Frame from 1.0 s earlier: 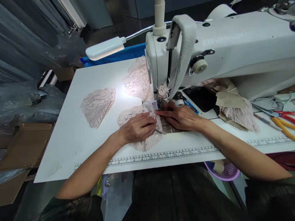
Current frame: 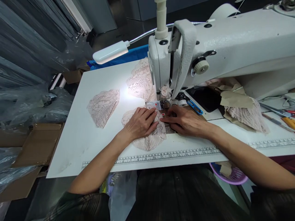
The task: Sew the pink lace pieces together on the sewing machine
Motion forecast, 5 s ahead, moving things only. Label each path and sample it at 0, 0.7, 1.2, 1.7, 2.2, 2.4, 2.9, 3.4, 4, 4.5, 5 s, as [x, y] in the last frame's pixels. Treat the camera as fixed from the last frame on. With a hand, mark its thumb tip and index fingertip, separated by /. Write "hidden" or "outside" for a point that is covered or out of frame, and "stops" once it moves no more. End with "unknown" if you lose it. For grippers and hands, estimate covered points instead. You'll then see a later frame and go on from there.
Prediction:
pink lace piece: [144, 128] [144, 128] [144, 122] stops
left hand: [157, 123]/[158, 115] [158, 123]/[159, 114] [158, 121]/[161, 111] stops

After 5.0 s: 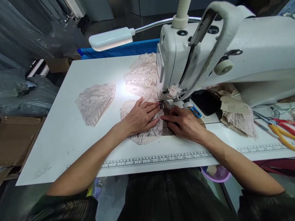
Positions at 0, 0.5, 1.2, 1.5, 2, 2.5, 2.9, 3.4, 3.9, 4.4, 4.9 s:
pink lace piece: [142, 121] [142, 118] [142, 117] [142, 117] [142, 115] [143, 115] [143, 115] [142, 114] [142, 113] stops
left hand: [158, 120]/[161, 110] [158, 115]/[159, 104] [161, 129]/[162, 125] [161, 124]/[159, 125] [163, 125]/[162, 126] [162, 126]/[161, 127] [164, 134]/[163, 130] [161, 130]/[163, 128] [162, 123]/[162, 123] [162, 120]/[161, 120] [162, 119]/[163, 119]
right hand: [169, 122]/[160, 119] [169, 118]/[161, 112] [176, 113]/[169, 110] [175, 113]/[168, 111] [169, 119]/[162, 112] [171, 119]/[162, 113] [171, 121]/[161, 116] [171, 120]/[162, 114] [173, 115]/[164, 109] [177, 113]/[169, 112] [171, 125]/[160, 121]

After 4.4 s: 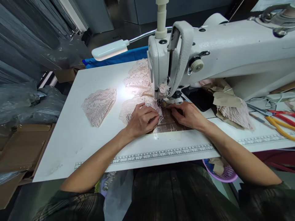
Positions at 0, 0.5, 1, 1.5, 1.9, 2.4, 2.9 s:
left hand: [159, 117]/[159, 118] [159, 116]/[160, 116] [159, 119]/[160, 120] [160, 124]/[161, 122] [161, 125]/[161, 121] [159, 120]/[160, 115] [158, 119]/[159, 112]
right hand: [173, 110]/[166, 110] [169, 121]/[158, 119] [170, 117]/[159, 111] [169, 118]/[159, 112] [169, 118]/[159, 113] [166, 115]/[160, 108] [166, 116]/[160, 111]

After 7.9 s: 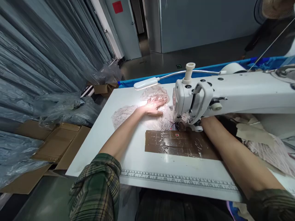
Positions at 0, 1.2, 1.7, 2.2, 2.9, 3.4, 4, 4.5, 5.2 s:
pink lace piece: [124, 116] [128, 121] [155, 144] [155, 144] [163, 195] [159, 151] stops
left hand: [161, 114]/[166, 103] [126, 121]/[126, 126] [147, 128]/[146, 132] [152, 132]/[150, 132] [167, 171]/[169, 166] [155, 128]/[156, 125] [173, 128]/[174, 130] [170, 140]/[173, 133] [174, 133]/[175, 135]

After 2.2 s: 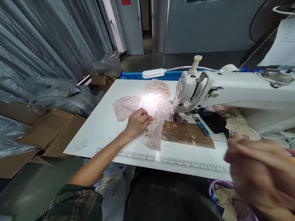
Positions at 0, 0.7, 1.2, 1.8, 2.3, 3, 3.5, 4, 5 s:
pink lace piece: [153, 131] [161, 165] [157, 138] [157, 137] [156, 138] [158, 136] [155, 135] [161, 129] [159, 128]
left hand: [153, 119]/[151, 119] [168, 145]/[168, 143] [156, 116]/[156, 115] [172, 117]/[173, 118] [168, 128]/[171, 123] [173, 121]/[173, 124] [166, 116]/[164, 119] [169, 138]/[167, 130] [168, 140]/[167, 140]
right hand: [229, 152]/[218, 144] [183, 170]/[179, 169] [178, 127]/[177, 125] [182, 123]/[179, 125] [186, 120]/[186, 121] [173, 129]/[172, 128] [166, 130]/[165, 134] [187, 147]/[182, 148] [178, 129]/[173, 121]

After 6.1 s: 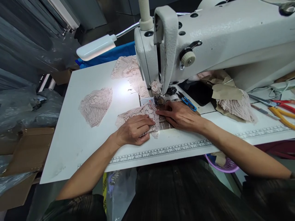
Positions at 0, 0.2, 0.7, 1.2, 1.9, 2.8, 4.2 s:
left hand: [150, 133]/[150, 133] [150, 132]/[150, 133] [152, 134]/[152, 131] [154, 123]/[154, 110] [153, 122]/[155, 110] [155, 120]/[154, 111] [153, 119]/[155, 107]
right hand: [165, 117]/[156, 113] [164, 115]/[157, 110] [166, 121]/[155, 117] [165, 122]/[155, 120] [165, 120]/[155, 119] [165, 120]/[155, 120] [164, 119]/[154, 117]

